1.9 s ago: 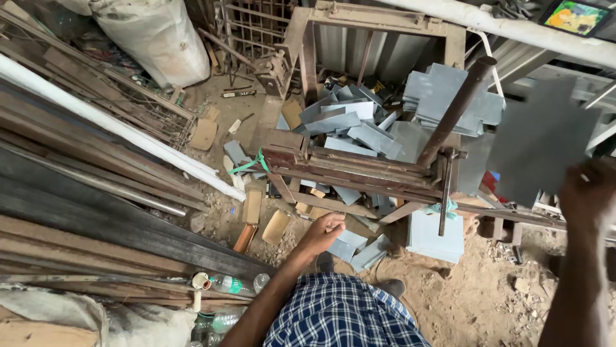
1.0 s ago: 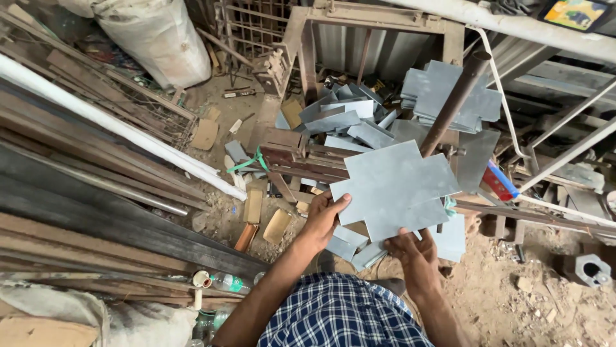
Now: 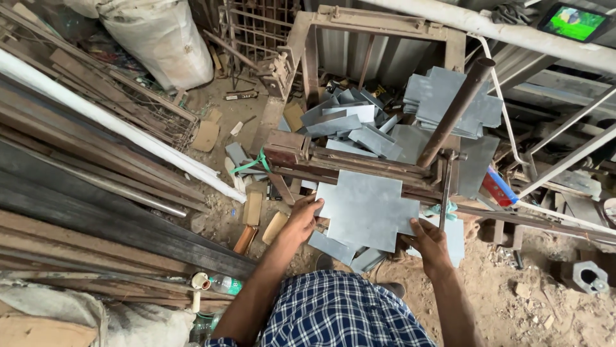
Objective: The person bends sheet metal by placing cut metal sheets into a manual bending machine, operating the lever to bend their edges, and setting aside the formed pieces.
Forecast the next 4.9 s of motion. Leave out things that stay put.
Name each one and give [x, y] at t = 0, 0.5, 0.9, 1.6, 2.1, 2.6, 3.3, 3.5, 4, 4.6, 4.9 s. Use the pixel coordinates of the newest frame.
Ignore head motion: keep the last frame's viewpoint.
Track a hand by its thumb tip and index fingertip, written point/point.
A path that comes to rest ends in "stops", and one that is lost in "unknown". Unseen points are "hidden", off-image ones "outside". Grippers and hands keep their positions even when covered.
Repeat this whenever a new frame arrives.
notched grey metal sheet: [367, 210] [372, 201] [371, 195] [370, 190] [370, 192] [368, 188] [367, 189] [368, 191] [365, 192] [359, 192] [360, 193]
rusty bending machine lever: [455, 114] [455, 114] [455, 114] [455, 114] [455, 114] [452, 117] [462, 171] [455, 171] [442, 179] [410, 211] [407, 213]
left hand: [322, 201]/[323, 199] [327, 190]/[328, 187] [327, 178]/[329, 175] [326, 173]/[330, 172] [328, 176]/[325, 177] [346, 202]/[345, 204] [347, 205]/[346, 208] [347, 205]/[348, 208] [344, 207]/[345, 207] [339, 203]/[340, 206] [339, 205]/[339, 209]
right hand: [411, 221]/[408, 220] [418, 212]/[412, 212] [418, 203]/[413, 205] [416, 192]/[411, 196] [431, 193]/[431, 193] [479, 67]/[501, 51] [485, 132]/[483, 139] [455, 110]/[467, 150] [422, 182]/[431, 184] [402, 250]/[402, 236] [397, 254]/[398, 240]

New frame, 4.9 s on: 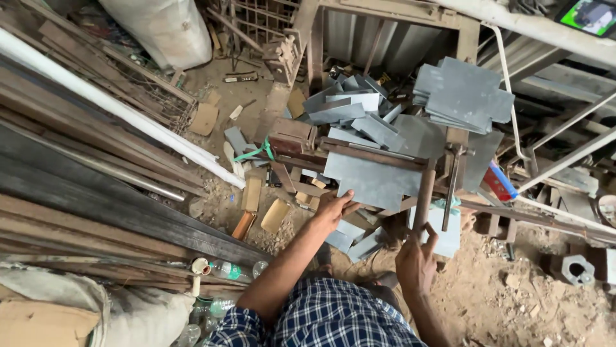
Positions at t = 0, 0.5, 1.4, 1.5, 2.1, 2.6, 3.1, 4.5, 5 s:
notched grey metal sheet: [372, 180] [374, 173] [378, 175] [378, 175] [376, 174] [385, 171] [400, 143] [368, 185] [391, 212]
rusty bending machine lever: [424, 202] [426, 194] [430, 197] [430, 198] [430, 195] [452, 207] [487, 105] stops
left hand: [352, 192]/[351, 196] [352, 187]/[351, 193] [356, 187]/[357, 193] [356, 188]/[358, 193] [354, 188]/[356, 193] [359, 188]/[366, 189] [400, 178]/[392, 139] [362, 187]/[372, 187] [356, 203]/[391, 217]
right hand: [411, 243]/[413, 229] [409, 228]/[431, 210] [415, 227]/[441, 206] [415, 229]/[438, 205] [413, 228]/[437, 205] [501, 213]/[456, 194] [437, 169]/[456, 153] [413, 220]/[405, 209] [434, 210]/[412, 204]

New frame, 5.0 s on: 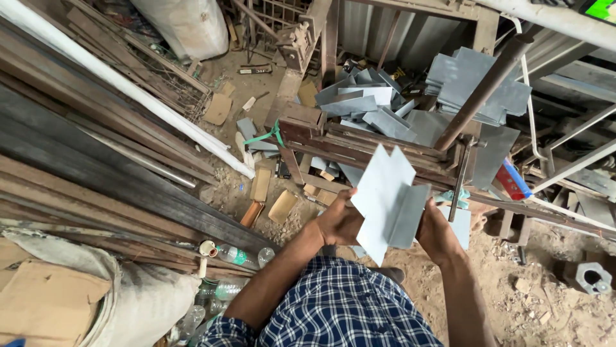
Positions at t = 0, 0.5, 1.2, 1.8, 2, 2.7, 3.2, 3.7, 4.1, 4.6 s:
notched grey metal sheet: [388, 202] [396, 194] [387, 171] [386, 168] [385, 167] [384, 165] [391, 163] [390, 161] [390, 163] [384, 157]
rusty bending machine lever: [482, 93] [482, 93] [482, 93] [482, 93] [482, 93] [482, 93] [482, 93] [482, 93] [482, 93] [474, 119]
left hand: [352, 190]/[388, 207] [338, 191]/[355, 199] [342, 163]/[344, 165] [343, 155]/[345, 156] [342, 155]/[345, 156] [342, 156]/[343, 152] [346, 155]/[350, 152] [345, 154]/[348, 153] [347, 154]/[349, 152] [341, 151]/[345, 154]
right hand: [432, 201]/[411, 197] [405, 214]/[404, 204] [391, 179]/[389, 178] [404, 186]/[392, 188] [404, 178]/[382, 181] [390, 165]/[382, 164] [449, 193]/[439, 191] [440, 187]/[438, 186] [443, 182]/[449, 181] [519, 63]/[498, 76]

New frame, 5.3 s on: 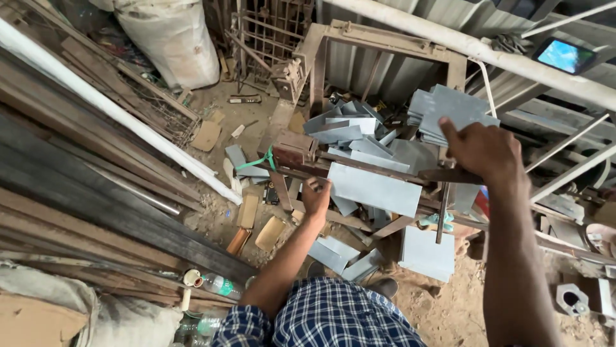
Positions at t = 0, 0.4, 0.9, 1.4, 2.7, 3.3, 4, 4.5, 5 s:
rusty bending machine lever: [456, 176] [463, 170] [453, 183] [432, 216] [426, 214] [426, 213] [428, 214] [431, 226] [447, 217]
left hand: [331, 180]/[318, 177] [387, 201]/[379, 150] [403, 179]/[385, 156] [410, 183]/[387, 159] [401, 177]/[387, 155] [393, 173]/[386, 161] [391, 175]/[388, 159] [394, 171]/[389, 156] [405, 157]/[396, 155]
right hand: [447, 125]/[453, 160] [435, 169]/[448, 151] [463, 177]/[461, 151] [417, 259]/[444, 230] [411, 247]/[432, 230] [408, 250]/[430, 238] [410, 248]/[430, 238] [446, 234]/[456, 221] [504, 209]/[442, 205]

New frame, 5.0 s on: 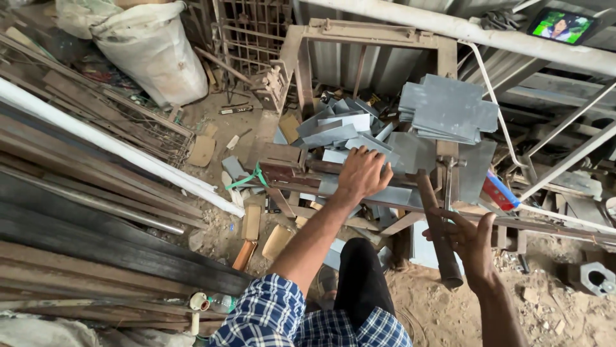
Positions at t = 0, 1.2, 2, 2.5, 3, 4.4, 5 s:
notched grey metal sheet: [372, 191] [381, 159] [376, 178] [377, 163] [371, 149] stops
rusty bending machine lever: [437, 227] [447, 120] stops
left hand: [389, 164]/[379, 163] [385, 123]/[377, 128] [389, 141]/[381, 147] [400, 134]/[394, 138] [322, 112]/[338, 100] [440, 318]/[479, 278] [329, 235]/[318, 206]
right hand: [496, 214]/[432, 211] [415, 178]/[433, 169] [406, 202]/[415, 192] [392, 205]/[395, 202] [286, 251]/[220, 238] [409, 271]/[408, 275] [463, 189]/[459, 184]

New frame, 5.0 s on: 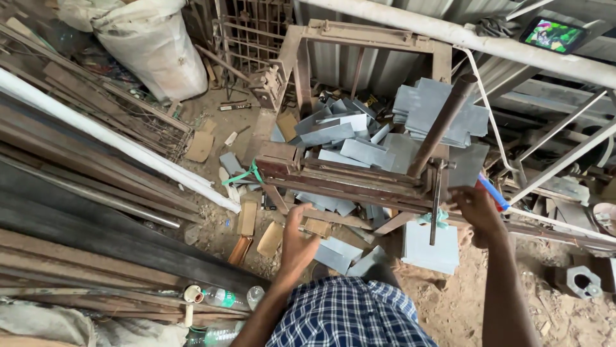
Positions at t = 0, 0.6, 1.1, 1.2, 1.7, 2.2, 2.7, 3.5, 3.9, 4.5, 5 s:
notched grey metal sheet: [442, 111] [447, 106] [439, 113] [441, 114] [445, 115] [509, 181] [397, 217] [347, 215] [333, 211] [353, 210] [354, 209]
left hand: [320, 234]/[310, 205] [355, 209]/[338, 173] [345, 217]/[334, 179] [346, 217]/[334, 179] [343, 213]/[335, 178] [350, 209]/[339, 186] [337, 220]/[349, 224] [315, 224]/[319, 224] [303, 220]/[306, 217] [323, 212]/[323, 212] [324, 203]/[325, 203]
right hand: [455, 194]/[451, 189] [433, 150]/[434, 129] [437, 141]/[433, 138] [440, 140]/[436, 138] [488, 104]/[482, 96] [569, 208]/[571, 201] [395, 262]/[402, 250] [414, 214]/[428, 181] [395, 195]/[414, 180] [402, 219]/[398, 217] [402, 216]/[398, 214]

